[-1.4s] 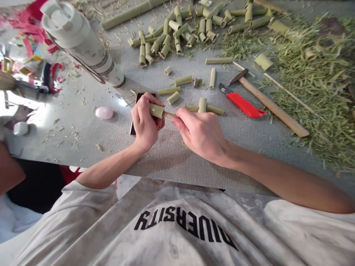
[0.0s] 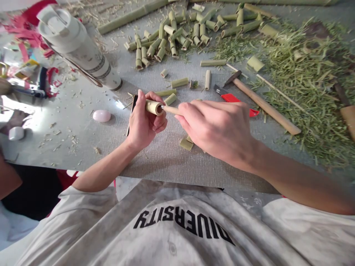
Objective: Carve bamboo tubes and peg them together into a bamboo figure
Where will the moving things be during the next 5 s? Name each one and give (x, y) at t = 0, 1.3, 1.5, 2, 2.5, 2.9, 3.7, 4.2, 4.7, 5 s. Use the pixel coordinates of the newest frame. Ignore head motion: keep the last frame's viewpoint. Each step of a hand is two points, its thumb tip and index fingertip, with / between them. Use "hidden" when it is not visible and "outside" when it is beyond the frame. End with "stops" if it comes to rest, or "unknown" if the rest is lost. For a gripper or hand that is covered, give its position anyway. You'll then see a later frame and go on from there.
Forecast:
short green bamboo tube: (154, 107) (154, 111) (159, 114) (163, 115) (167, 117) (169, 118) (166, 123) (170, 129) (165, 128) (165, 130)
wooden-handled carving knife: (176, 111) (194, 94) (195, 99) (192, 112) (186, 118) (183, 118) (175, 121) (175, 125) (184, 123) (179, 129)
left hand: (138, 79)/(158, 104) (167, 109)/(157, 110) (166, 115)/(161, 110) (168, 116)/(173, 110) (166, 118)/(178, 110) (168, 120)/(178, 112) (182, 133)/(170, 126) (181, 110)/(165, 136) (173, 105)/(165, 136) (163, 113)/(166, 139)
right hand: (180, 110)/(186, 118) (196, 95)/(201, 107) (198, 99)/(202, 111) (193, 109)/(205, 120) (190, 115)/(196, 119) (188, 116)/(194, 121) (188, 119)/(180, 118) (181, 120)/(185, 122) (187, 119)/(194, 123) (193, 127)/(198, 137)

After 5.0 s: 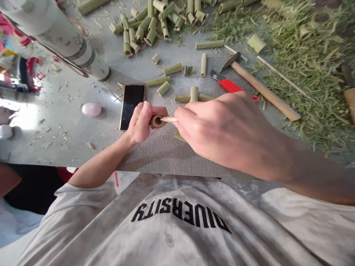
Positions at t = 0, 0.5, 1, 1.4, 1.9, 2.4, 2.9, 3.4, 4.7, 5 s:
short green bamboo tube: (156, 121) (162, 120) (164, 122) (166, 122) (156, 124) (159, 122) (162, 124) (163, 126) (166, 130) (166, 132)
wooden-handled carving knife: (171, 119) (169, 118) (168, 119) (168, 120) (168, 122) (164, 120) (166, 121) (167, 122) hidden hidden
left hand: (152, 101)/(159, 130) (161, 105)/(159, 127) (168, 109)/(153, 127) (169, 110)/(155, 128) (149, 102)/(160, 128) (160, 100)/(157, 128) (167, 103)/(158, 129) (171, 107)/(158, 132) (176, 114)/(158, 134) (177, 116)/(159, 136)
right hand: (186, 116)/(193, 127) (188, 115)/(187, 126) (179, 115)/(184, 124) (181, 112)/(187, 123) (190, 120)/(188, 131) (186, 113)/(182, 124) (184, 114)/(186, 124) (180, 110)/(190, 122) (180, 112)/(192, 121) (182, 112)/(193, 122)

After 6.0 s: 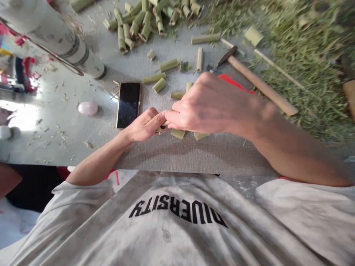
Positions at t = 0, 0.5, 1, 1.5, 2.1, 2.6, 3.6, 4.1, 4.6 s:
short green bamboo tube: (162, 129) (149, 106) (155, 103) (156, 101) (151, 100) (149, 100) (153, 109) (158, 109) (162, 112)
wooden-handled carving knife: hidden (173, 62) (166, 109) (164, 110) (163, 105) (161, 104) (174, 105) (172, 106) (167, 110)
left hand: (170, 112)/(156, 132) (150, 79)/(156, 107) (147, 84)/(161, 104) (154, 90)/(162, 103) (153, 98)/(159, 102) (152, 98)/(155, 102) (167, 122)/(161, 107) (171, 121)/(163, 108) (171, 122)/(162, 118)
right hand: (169, 112)/(183, 117) (179, 67)/(184, 63) (161, 108)/(165, 108) (165, 105)/(166, 108) (162, 106)/(167, 115) (161, 103)/(158, 109) (180, 102)/(180, 107) (176, 103)/(173, 104) (177, 104)/(175, 108)

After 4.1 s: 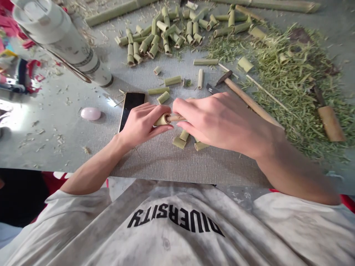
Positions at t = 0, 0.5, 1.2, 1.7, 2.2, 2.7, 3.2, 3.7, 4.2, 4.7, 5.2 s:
short green bamboo tube: (163, 120) (167, 123) (160, 125) (162, 128) (161, 132) (162, 136) (163, 138) (164, 139) (166, 131) (166, 136) (168, 138)
wooden-handled carving knife: (177, 118) (173, 121) (171, 124) (169, 127) (167, 131) (170, 135) (177, 134) (178, 135) (172, 129) (172, 134) (179, 134)
left hand: (175, 131)/(167, 119) (175, 132)/(166, 128) (171, 128)/(163, 129) (171, 128)/(158, 131) (173, 130)/(154, 136) (172, 135)/(155, 140) (173, 136)/(158, 142) (173, 137)/(160, 142) (176, 130)/(160, 135) (172, 135)/(160, 139) (174, 137)/(167, 142)
right hand: (182, 116)/(179, 116) (182, 117)/(180, 120) (186, 119)/(184, 128) (182, 123)/(187, 132) (175, 125)/(171, 129) (174, 130)/(188, 137) (172, 135)/(190, 140) (175, 134)/(196, 134) (178, 122)/(183, 130) (174, 130)/(180, 137) (176, 134)/(188, 140)

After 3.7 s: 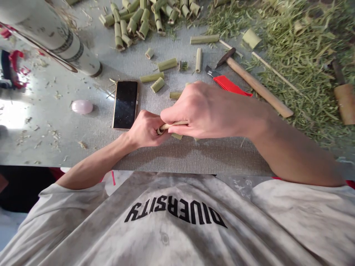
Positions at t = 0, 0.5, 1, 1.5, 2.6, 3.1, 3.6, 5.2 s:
short green bamboo tube: (160, 130) (161, 121) (161, 127) (164, 129) (161, 133) (162, 134) (162, 126) (150, 100)
wooden-handled carving knife: (172, 124) (166, 118) (166, 124) (173, 124) (183, 120) (182, 116) (177, 104) (219, 86)
left hand: (170, 128)/(156, 133) (172, 119)/(155, 125) (167, 125)/(155, 130) (170, 128)/(163, 133) (165, 130)/(163, 134) (166, 130)/(164, 138) (171, 114)/(175, 123) (151, 95)/(157, 90)
right hand: (169, 124)/(190, 121) (172, 110)/(179, 119) (168, 120)/(175, 127) (171, 124)/(183, 129) (156, 116)/(166, 131) (155, 126)/(182, 125) (162, 92)/(161, 98) (151, 64)/(186, 96)

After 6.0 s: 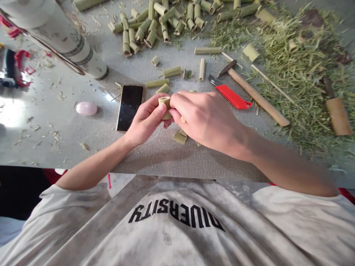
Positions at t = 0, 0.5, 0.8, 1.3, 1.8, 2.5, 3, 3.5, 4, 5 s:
short green bamboo tube: (165, 107) (163, 103) (162, 104) (161, 103) (159, 104) (157, 103) (155, 104) (163, 111) (160, 106) (157, 103)
wooden-handled carving knife: (183, 120) (180, 117) (178, 118) (176, 120) (180, 123) (181, 124) (181, 125) (186, 123) (180, 123) (179, 129)
left hand: (166, 103)/(173, 108) (162, 102)/(170, 104) (162, 101)/(172, 107) (162, 105)/(170, 103) (152, 104)/(167, 100) (151, 102)/(165, 100) (149, 108)/(166, 102) (161, 106)/(173, 116) (160, 109)/(171, 104) (146, 82)/(151, 103)
right hand: (174, 110)/(172, 109) (171, 105)/(171, 110) (170, 105)/(169, 109) (171, 107)/(170, 111) (169, 106)/(165, 109) (168, 106)/(164, 109) (170, 106)/(166, 113) (172, 112)/(176, 125) (168, 110)/(173, 117) (170, 113)/(167, 120)

